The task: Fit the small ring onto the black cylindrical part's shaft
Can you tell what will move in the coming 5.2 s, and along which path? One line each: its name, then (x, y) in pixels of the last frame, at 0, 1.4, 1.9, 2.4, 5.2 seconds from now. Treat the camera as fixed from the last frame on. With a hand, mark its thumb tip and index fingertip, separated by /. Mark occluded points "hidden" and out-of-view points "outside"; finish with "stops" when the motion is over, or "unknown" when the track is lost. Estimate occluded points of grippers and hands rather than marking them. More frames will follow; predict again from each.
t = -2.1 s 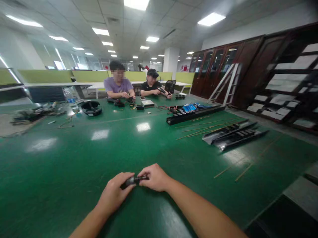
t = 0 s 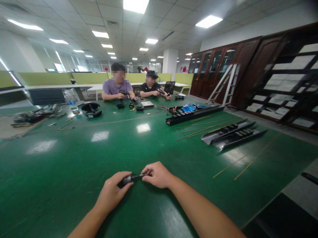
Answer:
right hand: (143, 180)/(141, 176) (144, 181)/(142, 176) (144, 181)/(142, 177) (144, 180)/(142, 176) (142, 184)/(143, 182)

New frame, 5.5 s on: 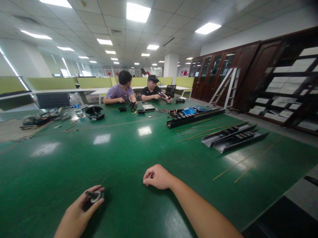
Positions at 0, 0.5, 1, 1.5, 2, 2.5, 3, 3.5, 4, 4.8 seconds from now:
black cylindrical part: (95, 196) (130, 179) (131, 182) stops
left hand: (102, 198)/(100, 187) (134, 181)/(137, 170) (134, 186)/(134, 178) stops
right hand: (145, 183)/(144, 183) (143, 184)/(139, 168) (142, 188)/(138, 177) (141, 189)/(138, 181) (140, 188)/(137, 180) (140, 186)/(135, 181) (140, 186)/(136, 182) (141, 186)/(137, 181) stops

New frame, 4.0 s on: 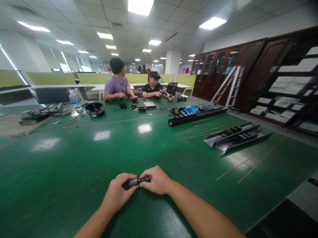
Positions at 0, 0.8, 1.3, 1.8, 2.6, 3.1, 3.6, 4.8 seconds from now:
small dark ring: (145, 179) (145, 179) (146, 179) (147, 178) (148, 177) (149, 176) (151, 175) (151, 173)
right hand: (141, 185)/(139, 181) (142, 184)/(141, 181) (142, 184)/(142, 181) (143, 183)/(143, 180) (144, 183)/(144, 179) (145, 181)/(145, 178) (146, 180)/(145, 177) (148, 179)/(147, 176)

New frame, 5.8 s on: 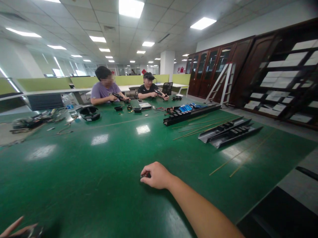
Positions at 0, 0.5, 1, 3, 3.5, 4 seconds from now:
right hand: (142, 181)/(141, 177) (141, 182)/(141, 178) (139, 185)/(139, 180) (139, 187)/(138, 185) stops

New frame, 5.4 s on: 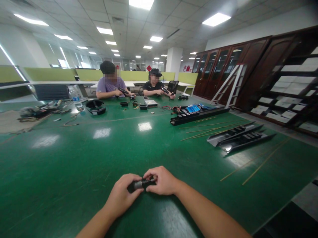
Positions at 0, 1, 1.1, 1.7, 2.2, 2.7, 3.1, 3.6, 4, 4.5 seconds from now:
right hand: (147, 192)/(143, 181) (146, 188)/(142, 182) (146, 188)/(142, 182) (146, 185)/(143, 182) (147, 186)/(144, 182) (147, 185)/(145, 181) (147, 184)/(145, 181) (147, 184)/(146, 180) stops

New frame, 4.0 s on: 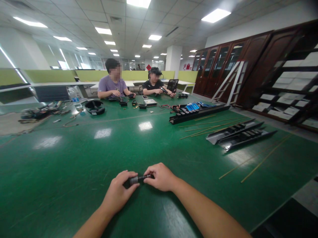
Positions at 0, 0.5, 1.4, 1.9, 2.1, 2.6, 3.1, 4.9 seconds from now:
left hand: (137, 184)/(137, 176) (136, 184)/(137, 175) (136, 182)/(136, 174) (135, 182)/(136, 173) (135, 182)/(136, 173) (135, 181)/(136, 173) (135, 181)/(135, 173) (127, 196)/(132, 178)

